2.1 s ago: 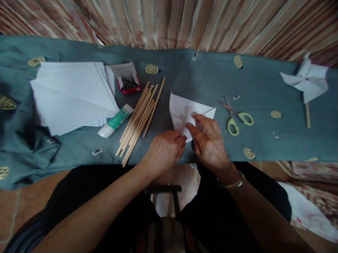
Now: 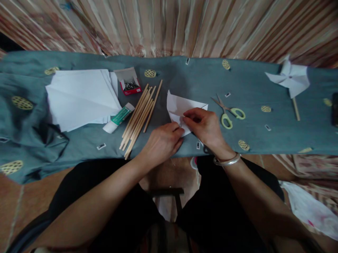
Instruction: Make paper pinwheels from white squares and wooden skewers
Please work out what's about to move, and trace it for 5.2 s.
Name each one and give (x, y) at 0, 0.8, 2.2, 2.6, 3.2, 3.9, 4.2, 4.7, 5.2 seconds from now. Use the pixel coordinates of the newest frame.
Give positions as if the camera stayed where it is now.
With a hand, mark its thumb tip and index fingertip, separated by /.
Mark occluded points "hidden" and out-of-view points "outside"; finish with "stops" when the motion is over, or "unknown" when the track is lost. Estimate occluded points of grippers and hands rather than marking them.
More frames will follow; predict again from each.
green and white glue stick: (119, 118) (119, 118) (119, 118) (119, 118) (119, 118) (119, 118) (122, 113) (128, 106) (167, 113)
translucent white glue stick cap: (109, 127) (109, 127) (109, 127) (109, 127) (109, 127) (120, 127) (127, 127) (142, 126) (168, 124)
left hand: (181, 139)/(183, 135) (181, 138)/(183, 133) (181, 137)/(183, 126) (167, 124)/(169, 104) (162, 122)/(165, 102) (131, 108)/(127, 94) (127, 117)/(127, 110) (132, 104)/(127, 88) (171, 120)/(167, 105)
right hand: (184, 118)/(182, 116) (189, 120)/(185, 119) (197, 118)/(189, 114) (195, 112)/(187, 109) (181, 117)/(185, 106) (198, 106)/(198, 95) (194, 107)/(194, 96) (174, 122)/(169, 111) (171, 133)/(168, 120)

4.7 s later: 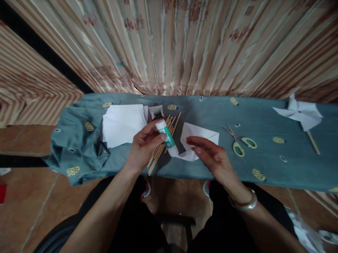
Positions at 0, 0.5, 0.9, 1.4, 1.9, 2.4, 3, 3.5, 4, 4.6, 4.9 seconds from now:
green and white glue stick: (167, 138) (190, 143) (207, 135) (219, 128) (225, 129) (220, 132) (211, 138) (206, 141) stops
translucent white glue stick cap: (173, 151) (192, 151) (207, 151) (209, 142) (199, 144) (207, 171) (206, 168) stops
left hand: (168, 136)/(164, 124) (194, 148)/(190, 136) (197, 144)/(194, 134) (208, 149)/(201, 135) (205, 146)/(201, 141) (208, 177)/(208, 170) (207, 171)/(207, 167) (207, 169)/(207, 164) stops
right hand: (194, 148)/(190, 139) (192, 157)/(189, 146) (209, 143)/(199, 141) (214, 138)/(209, 133) (217, 137)/(213, 130) (211, 140)/(212, 137) (203, 145)/(204, 142) (201, 146)/(200, 141) stops

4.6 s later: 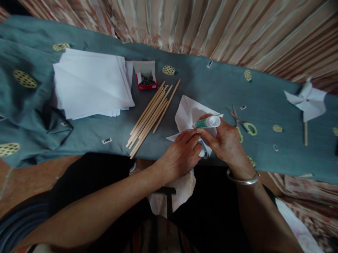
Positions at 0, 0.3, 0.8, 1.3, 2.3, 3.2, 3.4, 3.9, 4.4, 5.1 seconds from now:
green and white glue stick: (207, 123) (206, 122) (226, 114) (248, 112) (210, 119) (131, 112) (128, 110) (133, 110) stops
translucent white glue stick cap: (202, 153) (202, 152) (202, 152) (201, 132) (190, 123) (118, 119) (116, 118) (123, 120) stops
left hand: (200, 154)/(200, 149) (201, 153)/(200, 148) (199, 154)/(198, 150) (204, 141)/(205, 129) (190, 130)/(191, 118) (128, 119)/(124, 112) (125, 118)/(122, 111) (180, 157)/(187, 148) (170, 129)/(178, 122) (189, 146)/(188, 144)
right hand: (198, 128)/(197, 122) (196, 129)/(196, 121) (210, 118)/(212, 114) (253, 110)/(242, 109) (211, 121)/(207, 120) (227, 110)/(214, 107) (237, 114)/(225, 111) (221, 116)/(215, 103) (217, 137)/(211, 133) (215, 138)/(202, 132)

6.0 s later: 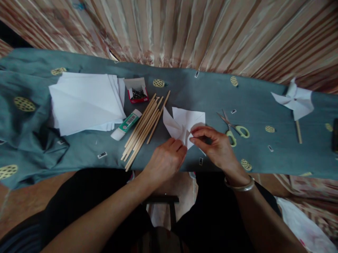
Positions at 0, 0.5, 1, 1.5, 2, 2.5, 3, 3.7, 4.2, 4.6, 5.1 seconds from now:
white paper square folded into a pinwheel: (185, 129) (186, 127) (186, 127) (186, 126) (186, 126) (186, 125) (185, 125) (191, 128) (192, 134) (192, 132) (191, 131)
left hand: (184, 154)/(183, 154) (183, 153)/(186, 149) (183, 153)/(186, 151) (183, 154)/(185, 152) (184, 153)/(186, 151) (184, 154)/(185, 152) (183, 154)/(184, 152) (180, 148)/(183, 146) (191, 158)/(191, 151) (190, 159)/(189, 158) (187, 160)/(185, 161)
right hand: (192, 139)/(192, 138) (189, 136)/(189, 138) (187, 136)/(187, 139) (186, 136)/(188, 137) (187, 138)/(182, 136) (187, 142)/(178, 133) (189, 142)/(179, 133) (207, 123)/(203, 118) (213, 147)/(212, 149) (216, 150)/(204, 145) (199, 147)/(197, 145)

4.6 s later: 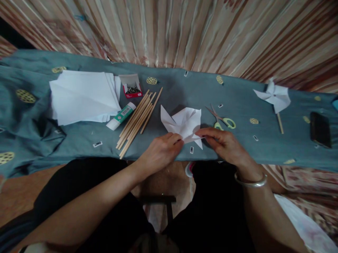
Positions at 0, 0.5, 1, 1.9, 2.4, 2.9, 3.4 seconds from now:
right hand: (204, 138)/(194, 135) (189, 136)/(187, 135) (185, 132)/(182, 128) (182, 132)/(181, 126) (182, 133)/(178, 129) (183, 137)/(174, 130) (185, 134)/(176, 129)

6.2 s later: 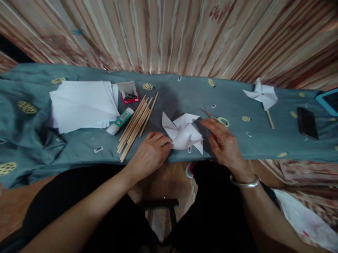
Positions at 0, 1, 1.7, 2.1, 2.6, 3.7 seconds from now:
left hand: (171, 149)/(172, 149) (180, 156)/(180, 154) (178, 154)/(184, 147) stops
right hand: (209, 135)/(199, 123) (195, 153)/(192, 152) (188, 139)/(186, 140) (186, 138)/(183, 138) (185, 138)/(182, 135) (185, 140)/(179, 133)

